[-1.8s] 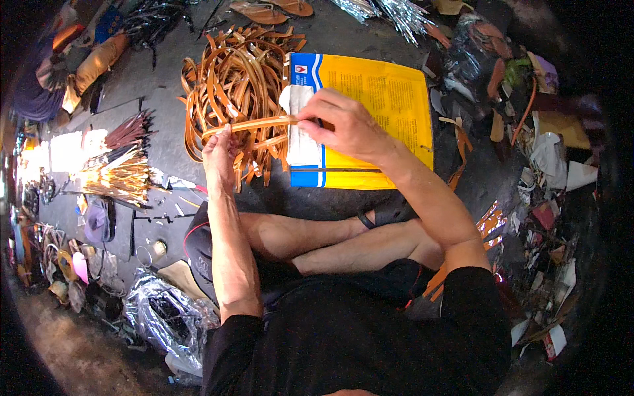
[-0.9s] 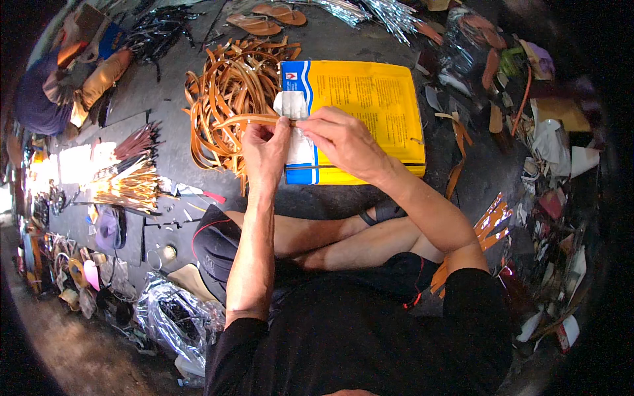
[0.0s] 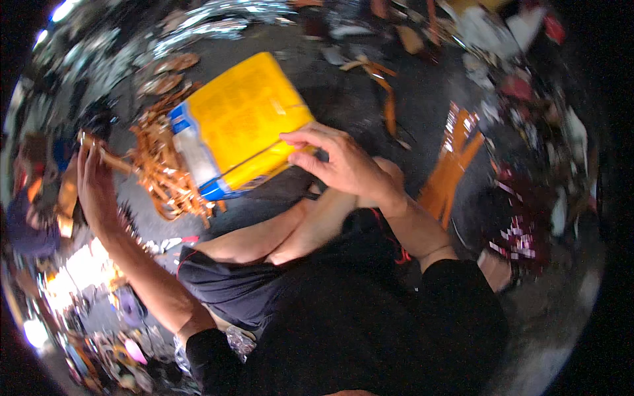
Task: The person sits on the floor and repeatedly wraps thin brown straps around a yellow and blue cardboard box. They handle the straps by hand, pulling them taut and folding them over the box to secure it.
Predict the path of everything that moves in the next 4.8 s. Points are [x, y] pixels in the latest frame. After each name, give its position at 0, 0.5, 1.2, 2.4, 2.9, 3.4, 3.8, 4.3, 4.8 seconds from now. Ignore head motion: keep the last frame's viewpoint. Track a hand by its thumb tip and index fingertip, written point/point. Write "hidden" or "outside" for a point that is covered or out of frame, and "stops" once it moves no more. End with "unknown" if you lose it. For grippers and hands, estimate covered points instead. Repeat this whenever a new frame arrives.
glossy brown strap with tan backing: [387, 95] [387, 95] [354, 85] [298, 115] [299, 122] [293, 123] [296, 122] [303, 119] [293, 120]
left hand: [91, 151]/[90, 139] [168, 191]/[160, 181] [367, 138]/[365, 139] [189, 164]/[187, 165] [186, 161]/[192, 165] [186, 163]/[192, 162] [188, 164]/[192, 163] [187, 174]/[190, 173] [182, 167]/[190, 166]
right hand: [296, 158]/[288, 137] [394, 138]/[399, 134] [465, 12]/outside [209, 146]/[202, 140] [200, 157]/[194, 153] stops

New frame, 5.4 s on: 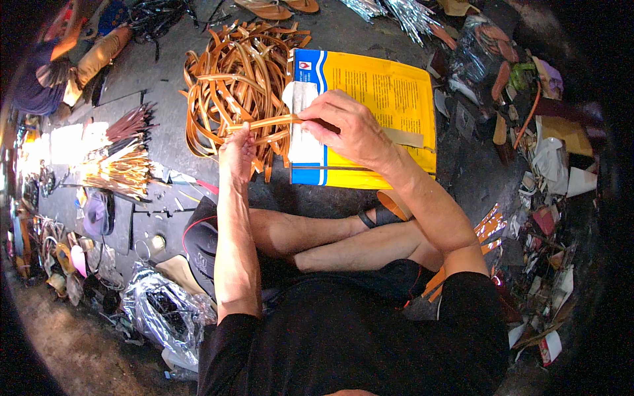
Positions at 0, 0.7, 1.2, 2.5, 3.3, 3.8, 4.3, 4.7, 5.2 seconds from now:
glossy brown strap with tan backing: [289, 119] [285, 119] [282, 119] [261, 116] [351, 270] [346, 296] [315, 294] [164, 28] hidden
left hand: [244, 124]/[246, 127] [262, 120]/[263, 123] [243, 123]/[243, 129] [173, 131]/[174, 132] [322, 267]/[326, 244] [330, 301]/[334, 273] [275, 285]/[263, 243] [187, 46]/[185, 36] [267, 173]/[261, 154]
right hand: [308, 126]/[309, 118] [307, 127]/[308, 118] [314, 126]/[316, 120] [320, 137]/[312, 119] [352, 285]/[365, 269] [353, 305]/[353, 294] [339, 309]/[338, 291] [365, 302]/[365, 289] [446, 230]/[443, 228]

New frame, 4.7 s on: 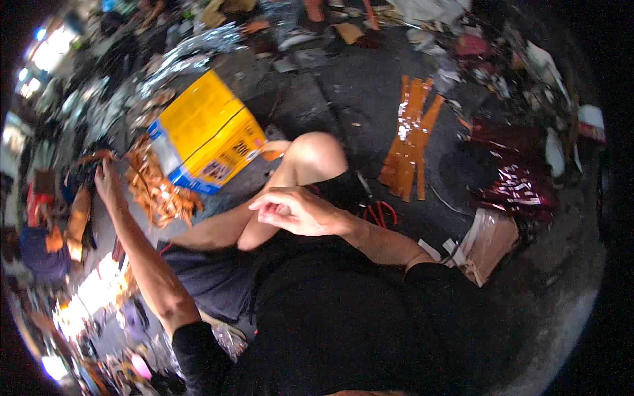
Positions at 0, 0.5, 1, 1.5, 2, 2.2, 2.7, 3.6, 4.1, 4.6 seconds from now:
glossy brown strap with tan backing: [274, 148] [274, 148] [283, 149] [207, 131] [208, 122] [215, 123] [211, 123] [217, 115] stops
left hand: [109, 158]/[109, 155] [164, 184]/[161, 179] [274, 153]/[270, 146] [186, 152]/[194, 147] [162, 168]/[164, 171] [164, 160]/[167, 164] [168, 155]/[170, 158] [169, 155]/[175, 160] [171, 157]/[176, 159] [171, 164]/[178, 166]
right hand: [265, 219]/[258, 210] [361, 133]/[362, 135] [293, 129]/[297, 129] [225, 114]/[229, 114] [272, 69]/[279, 72] [285, 74]/[292, 77] [244, 74]/[246, 71] [179, 152]/[176, 149] stops

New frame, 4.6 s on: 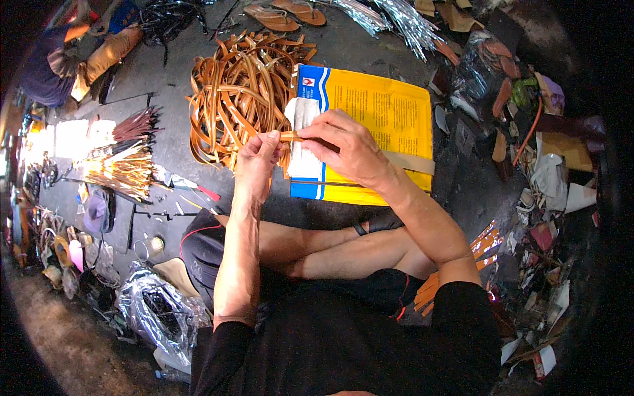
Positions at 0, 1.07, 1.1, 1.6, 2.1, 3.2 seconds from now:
glossy brown strap with tan backing: [392, 159] [291, 140] [288, 139] [290, 136] [273, 134] [286, 138]
left hand: [275, 131]/[280, 138] [256, 137]/[257, 140] [251, 136]/[252, 140] [276, 131]/[281, 138] [233, 130]/[245, 134] [255, 137]/[259, 143]

